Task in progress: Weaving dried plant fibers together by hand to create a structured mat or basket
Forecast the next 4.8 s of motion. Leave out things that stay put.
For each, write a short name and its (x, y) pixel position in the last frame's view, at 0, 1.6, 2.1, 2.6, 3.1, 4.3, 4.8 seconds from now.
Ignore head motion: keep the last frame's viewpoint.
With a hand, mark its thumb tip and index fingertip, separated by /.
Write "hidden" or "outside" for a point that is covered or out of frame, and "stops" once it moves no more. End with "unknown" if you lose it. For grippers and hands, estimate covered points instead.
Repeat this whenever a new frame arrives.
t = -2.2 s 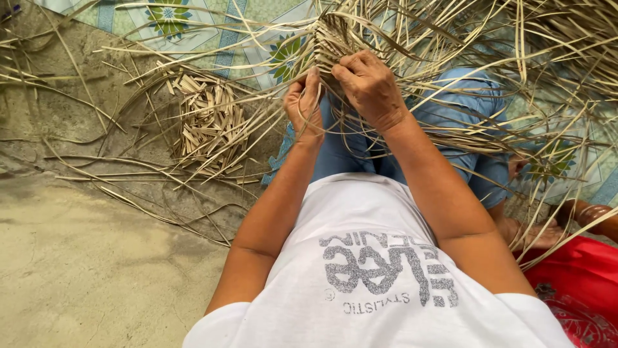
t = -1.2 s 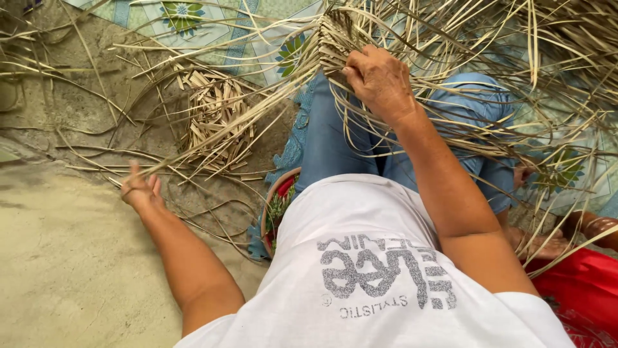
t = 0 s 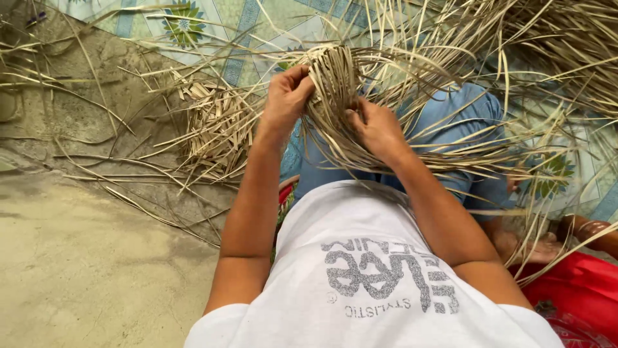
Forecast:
partly woven dried fiber piece: (335, 85) (341, 99) (329, 101) (331, 98) (330, 90) (338, 85) (350, 79)
left hand: (314, 80)/(322, 77) (312, 83)/(324, 90) (301, 93)/(297, 90) (309, 93)/(301, 85) (307, 89)/(296, 88) (316, 91)/(302, 63) (140, 136)/(120, 105)
right hand: (352, 113)/(350, 105) outside/(200, 8) (282, 81)/(288, 72) (291, 76)/(295, 74) (331, 116)/(328, 115) (323, 86)/(313, 74) (334, 67)/(329, 55)

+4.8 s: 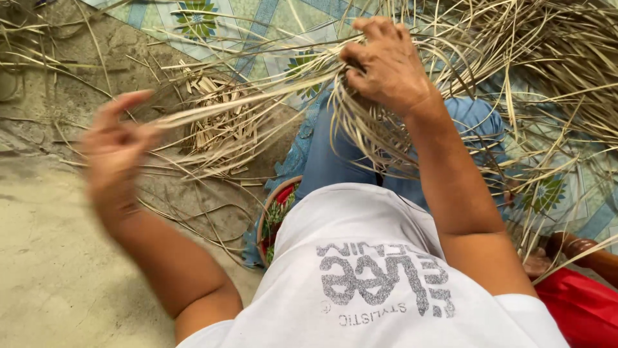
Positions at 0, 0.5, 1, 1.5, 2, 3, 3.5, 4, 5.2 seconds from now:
partly woven dried fiber piece: (365, 82) (366, 81) (358, 82) (360, 76) (363, 87) (365, 78) (361, 72) (353, 69) (366, 73)
left hand: (154, 127)/(136, 94) (316, 108)/(322, 102) (327, 79)/(326, 69) (323, 81)/(329, 79) (339, 86)/(337, 76) (339, 86)/(340, 81) (345, 89)/(342, 87) (313, 85)/(322, 76) (344, 85)/(339, 81)
right hand: (350, 69)/(345, 57) (353, 75)/(352, 60) (334, 58)/(334, 57) (374, 12)/(372, 6) (337, 65)/(339, 58) (458, 64)/(452, 62) (287, 77)/(280, 75) (332, 99)/(333, 93) (315, 106)/(318, 105)

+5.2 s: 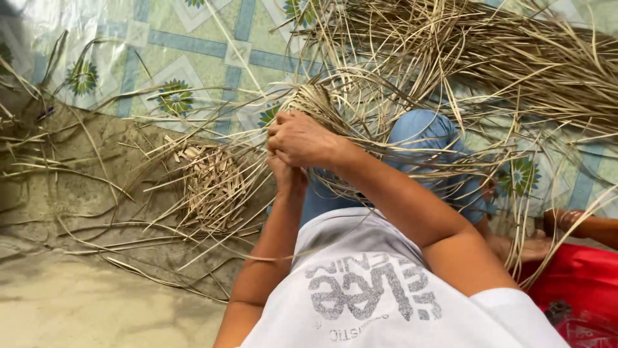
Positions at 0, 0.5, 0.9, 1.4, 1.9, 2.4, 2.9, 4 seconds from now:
partly woven dried fiber piece: (315, 114) (314, 116) (317, 114) (296, 105) (261, 110) (273, 109) (290, 107) (316, 103)
left hand: (299, 127)/(295, 125) (297, 128)/(290, 125) (295, 130)/(287, 127) (276, 116)/(269, 105) (256, 115)/(250, 108) (262, 123)/(260, 122) (264, 119)/(271, 109) (298, 104)/(301, 100)
right hand: (275, 150)/(279, 149) (271, 133)/(275, 131) (243, 132)/(247, 134) (170, 112)/(145, 85) (246, 115)/(253, 110) (273, 140)/(271, 138) (472, 110)/(507, 91) (322, 120)/(327, 124)

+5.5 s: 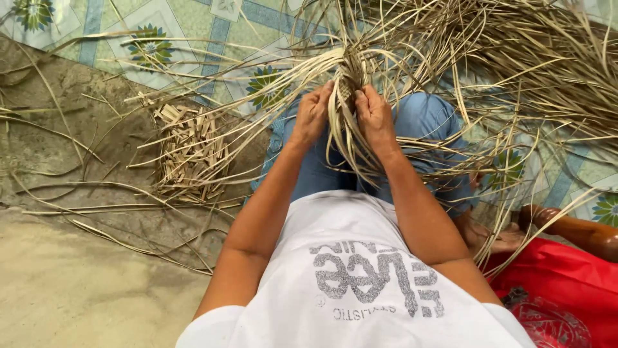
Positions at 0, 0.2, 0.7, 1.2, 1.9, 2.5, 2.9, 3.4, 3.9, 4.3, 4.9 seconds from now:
partly woven dried fiber piece: (348, 82) (334, 91) (333, 94) (343, 101) (312, 98) (314, 95) (312, 99) (310, 90) (312, 95) (307, 95) (300, 107)
left hand: (332, 83)/(337, 106) (321, 90)/(325, 109) (312, 93)/(319, 105) (320, 111)/(323, 114) (289, 121)/(288, 112) (277, 116)/(273, 103) (103, 121)/(123, 107) (294, 118)/(288, 101) (290, 115)/(297, 113) (239, 127)/(238, 137) (56, 101)/(137, 118)
right hand: (359, 92)/(358, 105) (342, 113)/(339, 117) (351, 101)/(342, 93) (317, 78)/(304, 80) (345, 51)/(373, 13) (310, 94)/(298, 92) (293, 83)/(279, 84) (312, 108)/(302, 106) (313, 108)/(302, 110) (309, 112)/(297, 113) (278, 81)/(278, 86)

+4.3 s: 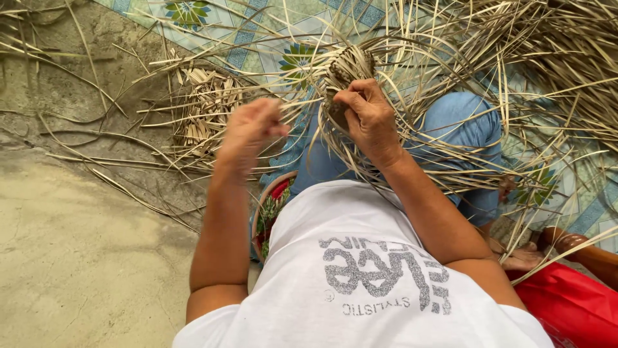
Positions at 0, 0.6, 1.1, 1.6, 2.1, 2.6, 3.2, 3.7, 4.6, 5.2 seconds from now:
partly woven dried fiber piece: (350, 82) (343, 94) (352, 78) (354, 73) (361, 80) (360, 86) (354, 78) (349, 75) (354, 83) (354, 80)
left hand: (274, 106)/(272, 117) (116, 49)/(191, 80) (330, 98)/(330, 91) (327, 97)/(338, 90) (342, 105)/(341, 90) (339, 102)/(334, 93) (312, 94)/(309, 85) (329, 90)/(328, 83) (333, 96)/(330, 90) (330, 96)/(322, 89)
right hand: (348, 101)/(335, 100) (324, 64)/(323, 69) (491, 18)/(505, 12) (365, 72)/(357, 73) (361, 79)/(352, 75) (371, 174)/(376, 172) (237, 100)/(207, 105) (320, 85)/(315, 82) (333, 77)/(335, 77) (334, 92)/(329, 84)

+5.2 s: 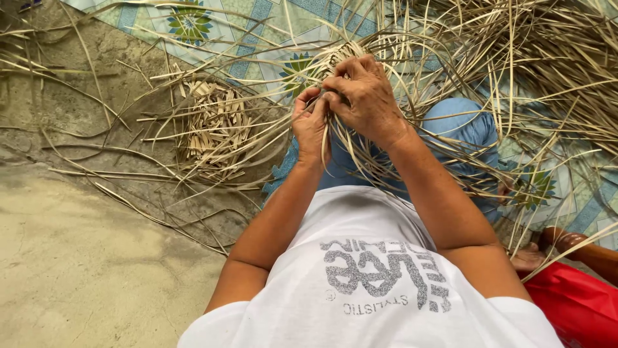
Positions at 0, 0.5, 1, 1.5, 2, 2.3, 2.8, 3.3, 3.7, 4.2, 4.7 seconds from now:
partly woven dried fiber piece: (350, 82) (350, 79) (351, 78) (353, 75) (353, 81) (355, 83) (361, 76) (372, 72) (365, 76) (366, 72) (360, 74)
left hand: (326, 99)/(318, 92) (324, 96)/(320, 90) (323, 96)/(316, 91) (320, 88)/(330, 89) (324, 89)/(324, 92) (331, 89)/(329, 94) (321, 80)/(340, 84) (358, 99)/(351, 90) (318, 79)/(334, 90) (203, 97)/(225, 107) (338, 107)/(340, 109)
right hand: (330, 94)/(325, 87) (323, 89)/(325, 84) (396, 123)/(400, 124) (499, 96)/(531, 70) (356, 96)/(364, 105) (355, 106)/(362, 113) (358, 102)/(359, 111) (362, 95)/(376, 100) (359, 111)/(368, 115) (362, 101)/(368, 106) (360, 102)/(365, 103)

